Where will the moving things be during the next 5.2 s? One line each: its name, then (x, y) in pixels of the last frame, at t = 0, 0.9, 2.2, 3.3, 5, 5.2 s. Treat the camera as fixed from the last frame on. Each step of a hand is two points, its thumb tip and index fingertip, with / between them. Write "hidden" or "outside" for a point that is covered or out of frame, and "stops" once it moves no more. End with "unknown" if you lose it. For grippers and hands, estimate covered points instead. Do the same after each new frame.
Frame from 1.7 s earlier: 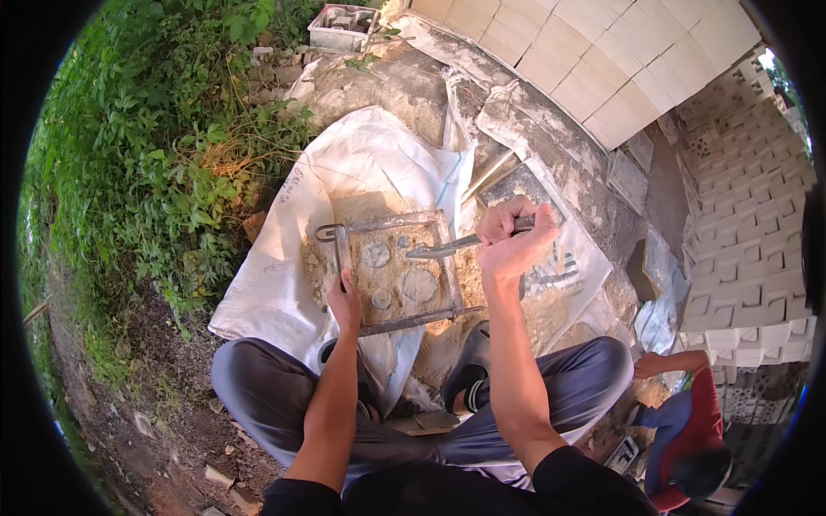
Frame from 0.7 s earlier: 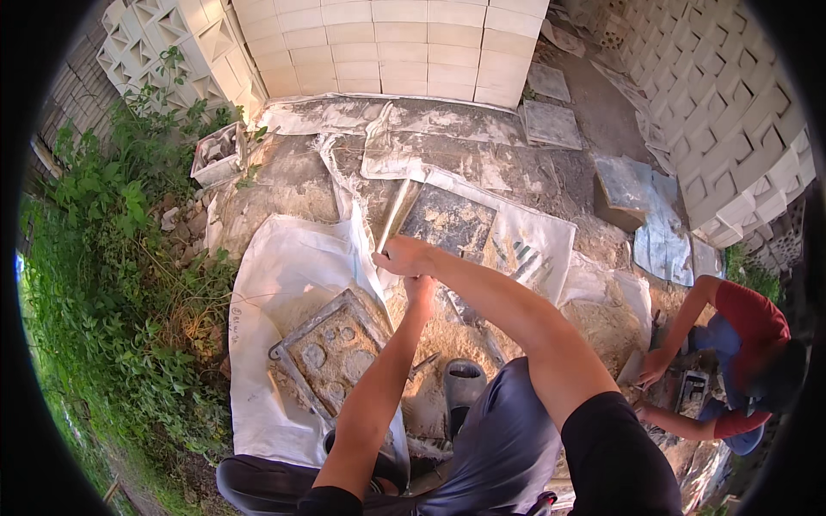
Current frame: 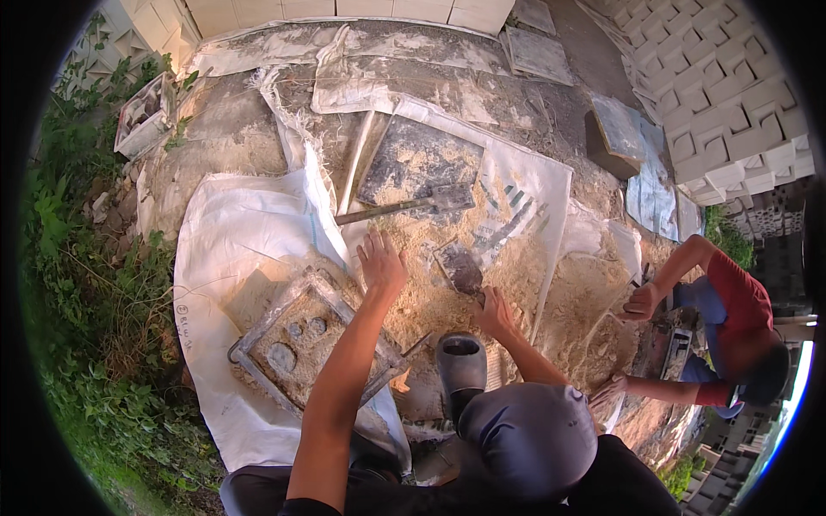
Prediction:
long-handled flat metal tamper: (413, 204) (413, 204) (413, 204) (450, 260) (484, 186) (484, 186)
rectangular-bladed hand trowel: (463, 275) (508, 225) (509, 227) (507, 234) (502, 319) (511, 310)
dark square metal plate: (421, 168) (421, 168) (429, 152) (404, 148) (417, 178) (417, 178)
left hand: (403, 255)/(383, 234) (387, 234)/(386, 203) (392, 180)/(370, 167) (364, 166)/(363, 165) (447, 393)/(445, 379) (451, 381)/(432, 359)
right hand: (478, 302)/(488, 293) (509, 264)/(520, 249) (494, 254)/(510, 242) (437, 274)/(448, 283) (517, 332)/(528, 329) (521, 326)/(529, 328)

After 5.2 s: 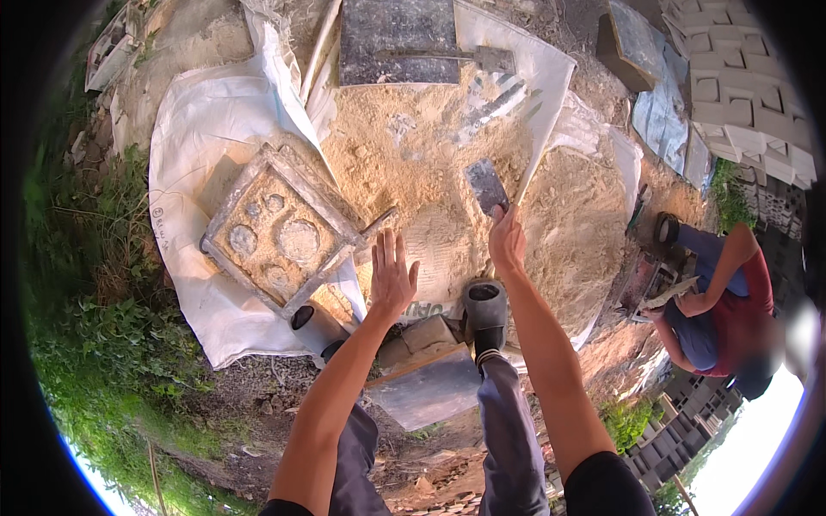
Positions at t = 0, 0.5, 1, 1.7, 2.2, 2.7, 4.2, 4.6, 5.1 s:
rectangular-bladed hand trowel: (489, 191) (442, 241) (449, 160) (459, 73) (456, 244) (448, 285) (435, 225) (433, 262) (404, 242)
left hand: (417, 261)/(398, 236) (415, 219)/(405, 201) (411, 132)/(408, 119) (379, 88)/(380, 73) (395, 298)/(395, 314) (400, 315)/(399, 319) (377, 311)/(381, 309) (382, 312)/(371, 322) (347, 311)/(340, 305)
right hand: (497, 209)/(506, 214) (443, 257)/(450, 256) (454, 181)/(464, 183) (467, 96)/(475, 95) (467, 261)/(482, 251) (458, 309)/(466, 291) (448, 230)/(441, 222) (444, 260)/(444, 260) (415, 245)/(409, 234)

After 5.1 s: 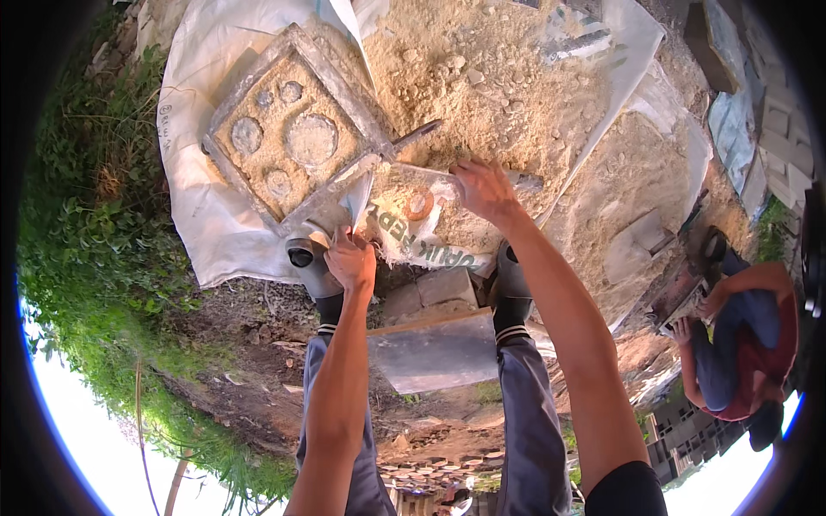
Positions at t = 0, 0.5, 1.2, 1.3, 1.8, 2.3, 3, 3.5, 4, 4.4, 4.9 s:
long-handled flat metal tamper: outside outside outside outside outside outside outside outside (560, 6) outside outside
rectangular-bladed hand trowel: (445, 174) (464, 226) (526, 120) (535, 154) (555, 148) (564, 168) (620, 115) (594, 45) stops
left hand: (360, 241)/(353, 233) (431, 265)/(437, 250) (433, 273)/(442, 259) (458, 273)/(473, 258) (478, 180)/(469, 171) (484, 191)/(492, 163) (474, 194)/(474, 187) outside outside (488, 1)/outside outside
right hand: (457, 181)/(453, 168) (476, 231)/(476, 222) (540, 130)/(530, 126) (546, 157)/(537, 156) (571, 139)/(559, 138) (582, 170)/(570, 164) (614, 169)/(625, 141) (539, 19)/(542, 24) (548, 4)/(550, 13) outside outside/(521, 0)

